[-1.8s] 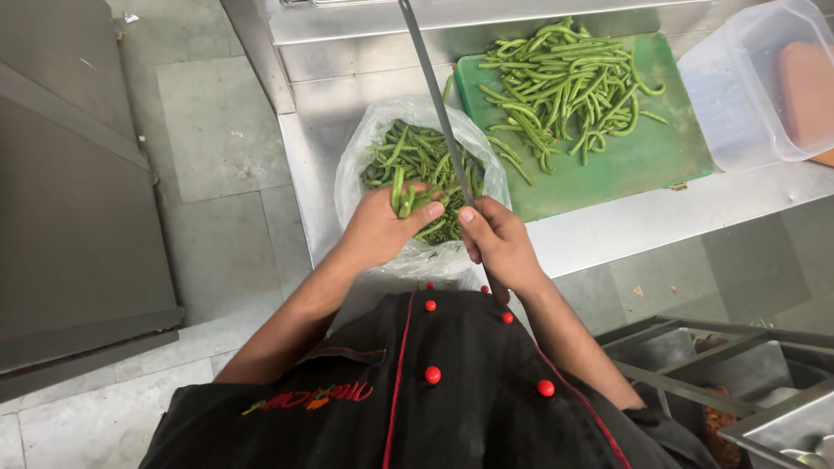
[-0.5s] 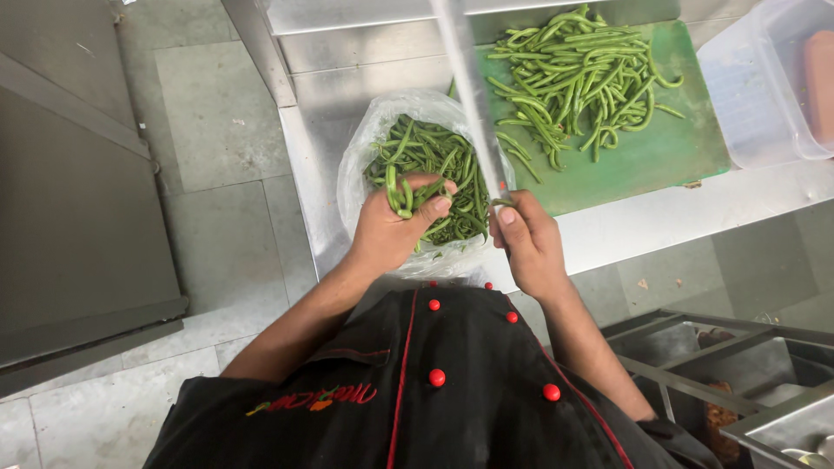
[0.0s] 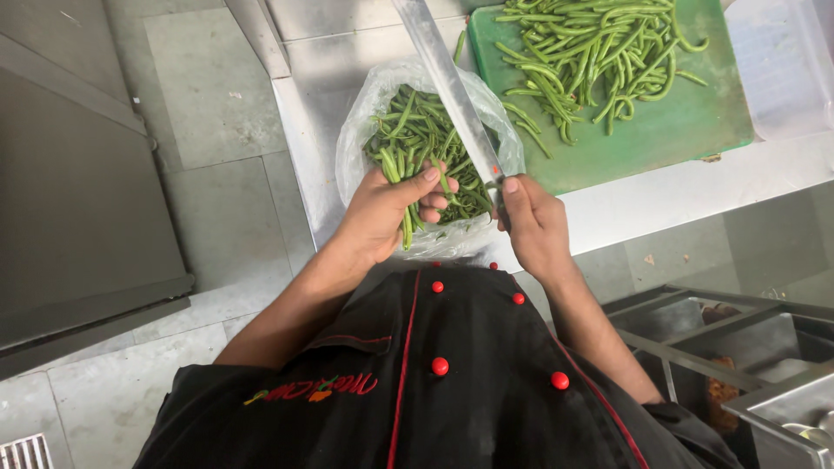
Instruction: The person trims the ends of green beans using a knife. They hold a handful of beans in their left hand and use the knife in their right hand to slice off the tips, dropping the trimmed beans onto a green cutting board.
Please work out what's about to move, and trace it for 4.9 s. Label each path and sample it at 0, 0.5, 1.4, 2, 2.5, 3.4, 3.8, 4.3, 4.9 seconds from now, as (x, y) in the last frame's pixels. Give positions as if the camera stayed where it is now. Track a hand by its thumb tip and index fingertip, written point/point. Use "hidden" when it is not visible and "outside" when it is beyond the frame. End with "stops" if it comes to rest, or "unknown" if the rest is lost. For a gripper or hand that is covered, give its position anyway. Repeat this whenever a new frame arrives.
long kitchen knife: (464, 117) (425, 116) (477, 126) (441, 122) (462, 118) (474, 130) (453, 114) (519, 127) (734, 154)
handful of green beans: (408, 189) (411, 199) (410, 181) (431, 193) (406, 193) (411, 195) (406, 195) (415, 190) (550, 74)
left hand: (432, 170)/(440, 171) (439, 180)/(445, 187) (433, 170)/(442, 160) (456, 203)/(448, 189) (444, 197)/(449, 182) (443, 199)/(445, 184) (437, 201)/(438, 183) (444, 196)/(444, 178) (580, 70)/(579, 53)
right hand: (503, 185)/(495, 198) (447, 224)/(466, 201) (490, 181)/(491, 205) (471, 195)/(462, 213) (508, 182)/(495, 211) (483, 201)/(478, 213) (499, 183)/(494, 207) (512, 196)/(519, 211) (689, 211)/(677, 224)

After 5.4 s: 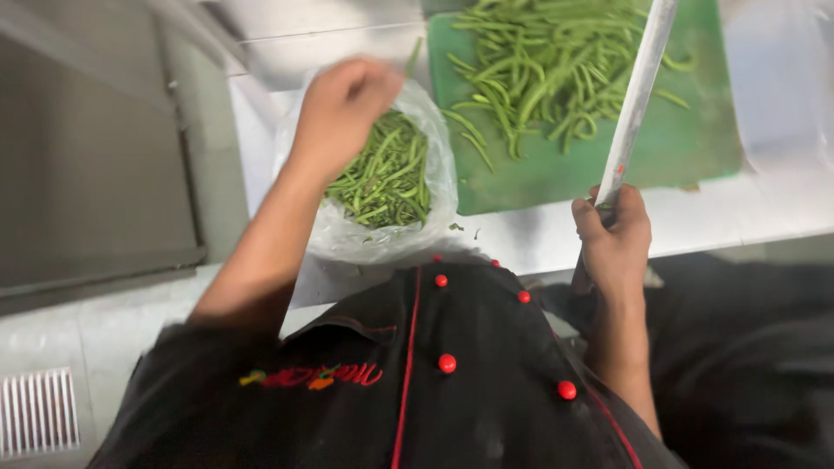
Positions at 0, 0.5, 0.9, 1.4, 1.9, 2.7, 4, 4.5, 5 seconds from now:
long kitchen knife: (624, 137) (412, 128) (361, 160) (339, 178) (263, 223) (409, 129) (404, 147) (386, 144) (406, 131)
plastic bag of green beans: (371, 172) (371, 172) (371, 172) (371, 172) (371, 172) (337, 186) (280, 167) stops
single green bean: hidden hidden (368, 203) (358, 220) (349, 235) hidden (332, 218) (331, 219) (228, 155)
left hand: (403, 89)/(407, 85) (312, 184)/(308, 176) (361, 213)/(364, 201) (327, 219)/(332, 208) (325, 202)/(332, 200) (268, 168)/(267, 171) (350, 227)/(356, 221) (346, 221)/(356, 223) (240, 172)/(229, 149)
right hand: (582, 200)/(592, 198) (423, 190)/(418, 174) (383, 197)/(390, 219) (358, 226)/(371, 251) (347, 259)/(363, 236) (407, 194)/(431, 190) (374, 202)/(396, 192) (363, 186)/(381, 181) (384, 165)/(397, 165)

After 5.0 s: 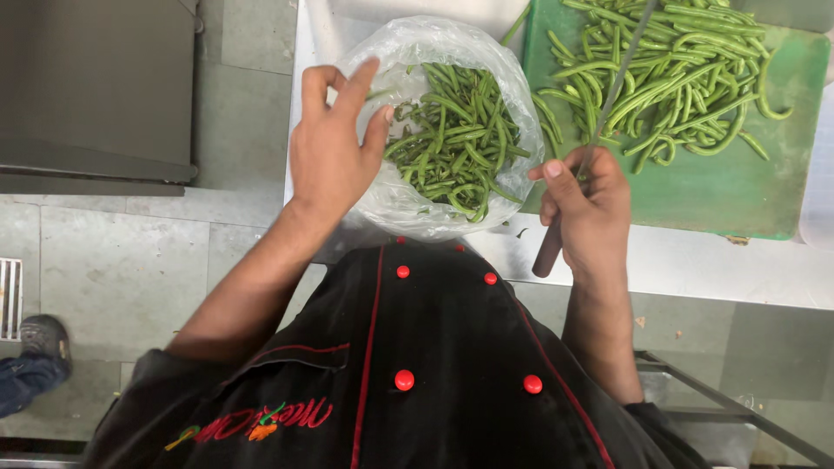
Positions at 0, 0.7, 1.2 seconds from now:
long kitchen knife: (597, 133) (552, 144) (482, 121)
single green bean: hidden (460, 152) (454, 194)
left hand: (384, 119)/(384, 89) (446, 162)/(454, 159) (465, 198)/(473, 182)
right hand: (552, 163)/(562, 166) (532, 195)/(528, 199) (490, 184)/(485, 194)

